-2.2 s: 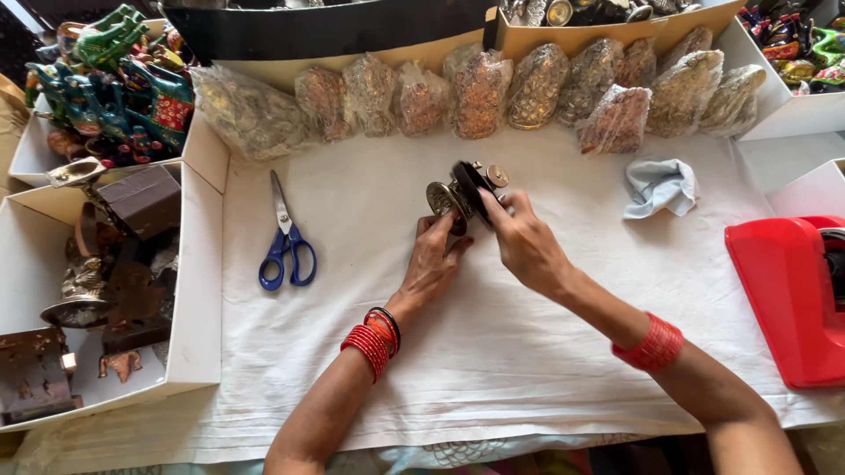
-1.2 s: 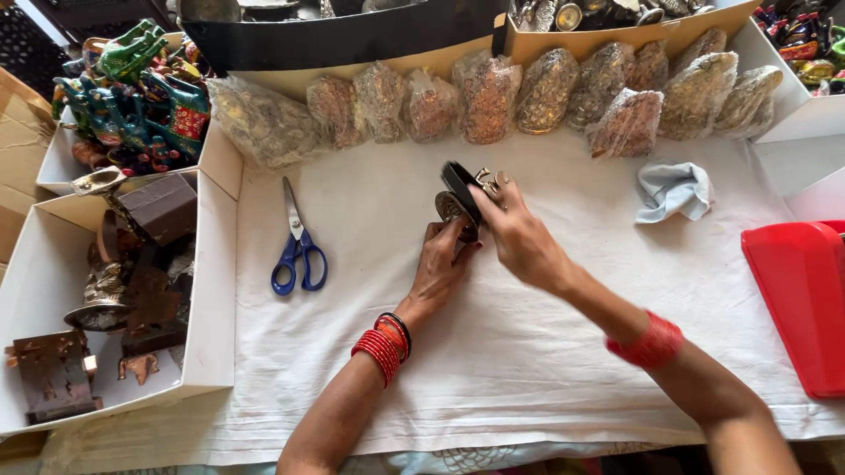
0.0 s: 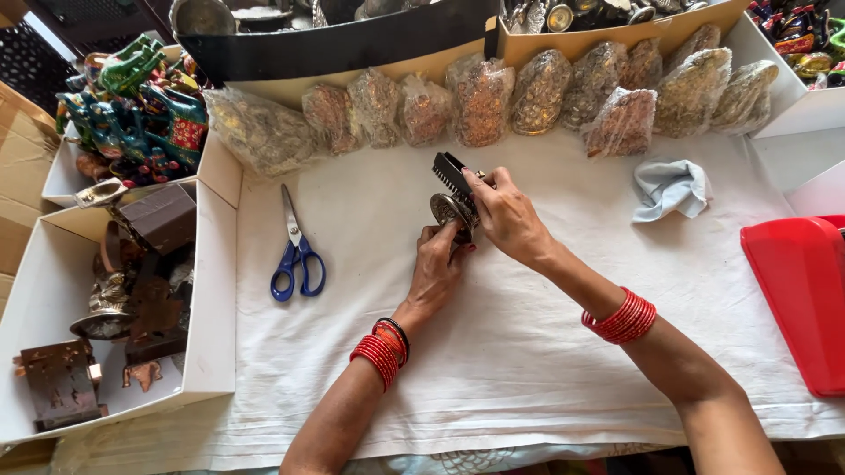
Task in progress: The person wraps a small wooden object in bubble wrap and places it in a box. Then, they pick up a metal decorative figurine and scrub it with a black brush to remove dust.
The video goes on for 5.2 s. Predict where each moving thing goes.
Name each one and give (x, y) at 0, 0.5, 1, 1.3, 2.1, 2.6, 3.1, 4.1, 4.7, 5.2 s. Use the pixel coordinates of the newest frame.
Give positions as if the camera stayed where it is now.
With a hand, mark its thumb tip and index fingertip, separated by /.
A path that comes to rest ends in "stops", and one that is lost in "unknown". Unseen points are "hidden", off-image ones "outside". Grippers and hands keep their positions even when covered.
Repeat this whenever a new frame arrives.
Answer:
metal figurine with round base: (463, 205) (473, 204) (470, 204) (468, 204) (466, 203) (477, 209) (500, 229) (502, 208) stops
black scrub brush: (458, 182) (477, 209) (488, 224) (475, 186) (468, 174) (499, 213) (501, 244) (465, 182) (485, 193) (487, 218)
right hand: (478, 201)/(469, 170) (502, 243)/(481, 204) (515, 257)/(495, 219) (505, 214)/(486, 176) (503, 201)/(480, 164) (522, 246)/(506, 207) (527, 284)/(505, 244) (485, 199)/(477, 169) (509, 219)/(494, 180) (501, 248)/(494, 209)

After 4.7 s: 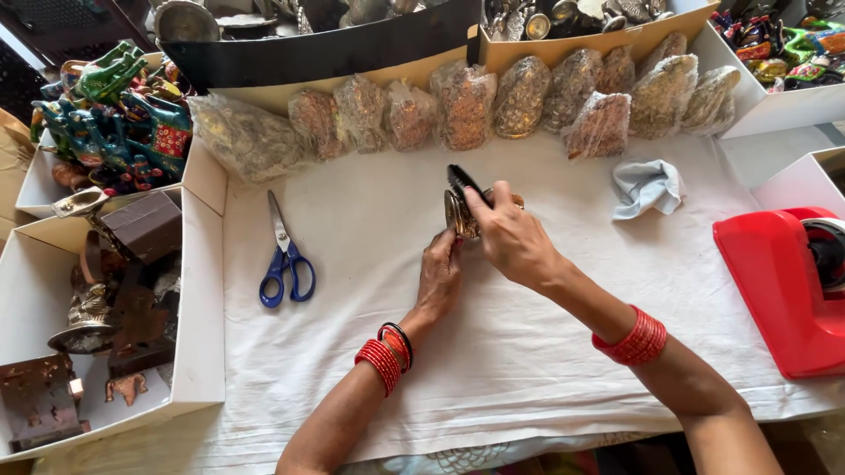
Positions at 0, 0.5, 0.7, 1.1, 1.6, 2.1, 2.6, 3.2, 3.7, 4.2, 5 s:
black scrub brush: (467, 193) (471, 217) (455, 190) (467, 222) (465, 200) (453, 185) (479, 216) (486, 210) (493, 211) (471, 189) (483, 182)
right hand: (492, 217)/(477, 180) (485, 246)/(477, 208) (468, 192)/(464, 190) (490, 255)/(473, 215) (489, 230)/(478, 194) (478, 206)/(463, 181) (505, 260)/(482, 213) (514, 248)/(493, 204) (530, 247)/(500, 204) (505, 211)/(482, 174) (516, 205)/(497, 167)

